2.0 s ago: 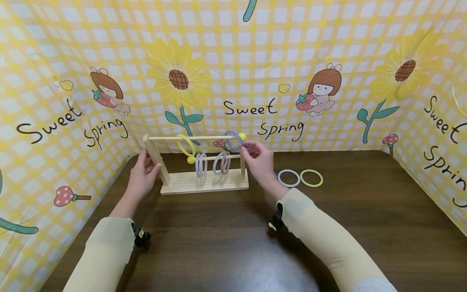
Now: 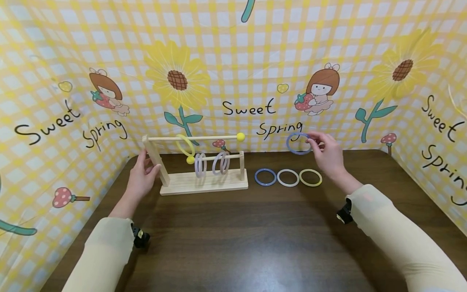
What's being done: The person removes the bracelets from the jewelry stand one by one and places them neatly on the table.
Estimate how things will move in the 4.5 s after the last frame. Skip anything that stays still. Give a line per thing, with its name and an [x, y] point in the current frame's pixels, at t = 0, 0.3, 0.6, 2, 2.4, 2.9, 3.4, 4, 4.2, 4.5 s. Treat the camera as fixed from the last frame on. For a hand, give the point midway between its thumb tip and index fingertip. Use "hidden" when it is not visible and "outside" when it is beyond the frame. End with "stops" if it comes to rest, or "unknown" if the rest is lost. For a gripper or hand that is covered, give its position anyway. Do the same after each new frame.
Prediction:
blue bracelet: [299, 144] [309, 146] [321, 149] [337, 175] [336, 176] stops
right hand: [299, 137] [311, 141] [322, 145] [332, 167] [330, 169] [325, 170] [324, 166] [293, 160] [270, 160] [242, 161]

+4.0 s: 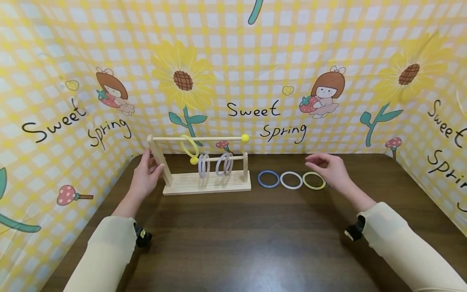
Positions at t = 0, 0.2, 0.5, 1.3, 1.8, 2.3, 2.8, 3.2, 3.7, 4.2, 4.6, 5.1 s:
yellow bracelet: [189, 146] [189, 146] [189, 146] [189, 146] [189, 146] [191, 146] [203, 147] [211, 146] [222, 146] [232, 146] [235, 145] [243, 140]
right hand: [297, 162] [274, 162] [246, 162] [196, 153] [189, 150] [189, 149] [199, 150] [207, 151] [217, 150] [229, 148] [232, 147] [241, 142]

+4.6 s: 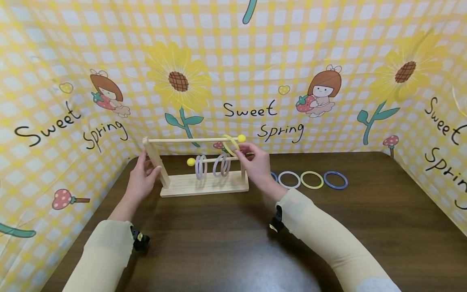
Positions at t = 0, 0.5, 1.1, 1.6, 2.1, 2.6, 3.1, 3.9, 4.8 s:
yellow bracelet: [232, 146] [240, 141] [258, 138] [286, 143] [315, 151] [345, 154] [358, 161] [369, 170] [359, 179]
right hand: [228, 148] [237, 143] [259, 139] [287, 140] [319, 145] [347, 147] [359, 154] [369, 164] [355, 174]

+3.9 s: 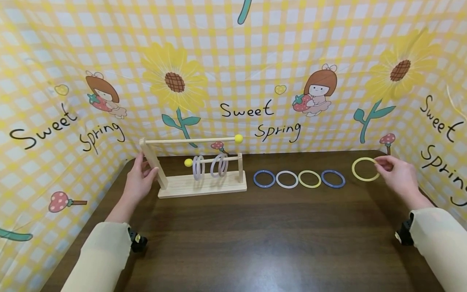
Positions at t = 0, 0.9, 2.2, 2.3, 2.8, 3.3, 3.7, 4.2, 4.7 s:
yellow bracelet: [366, 169] [356, 178] stops
right hand: [366, 162] [352, 173] [336, 162] [329, 160] [281, 166] [235, 176] [212, 176] [194, 173] [186, 177]

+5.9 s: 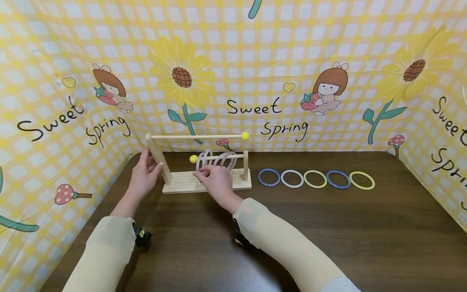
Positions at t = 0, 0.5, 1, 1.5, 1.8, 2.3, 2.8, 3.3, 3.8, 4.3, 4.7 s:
pale lilac bracelet: [201, 163] [202, 163] [199, 163] [193, 164] [189, 167] [192, 177] [217, 185] [251, 184] [269, 189] [272, 200] [271, 200]
right hand: [189, 172] [189, 171] [190, 171] [189, 170] [189, 172] [197, 173] [219, 177] [249, 175] [266, 179] [267, 189] [265, 189]

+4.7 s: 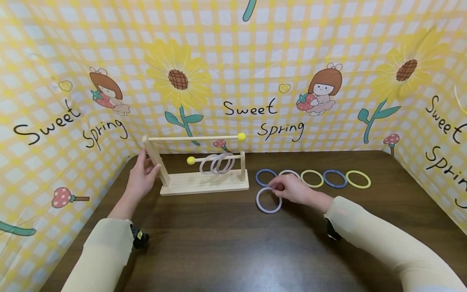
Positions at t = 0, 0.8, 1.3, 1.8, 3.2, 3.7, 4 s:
right hand: [262, 189] [261, 191] [259, 187] [243, 180] [197, 175] stops

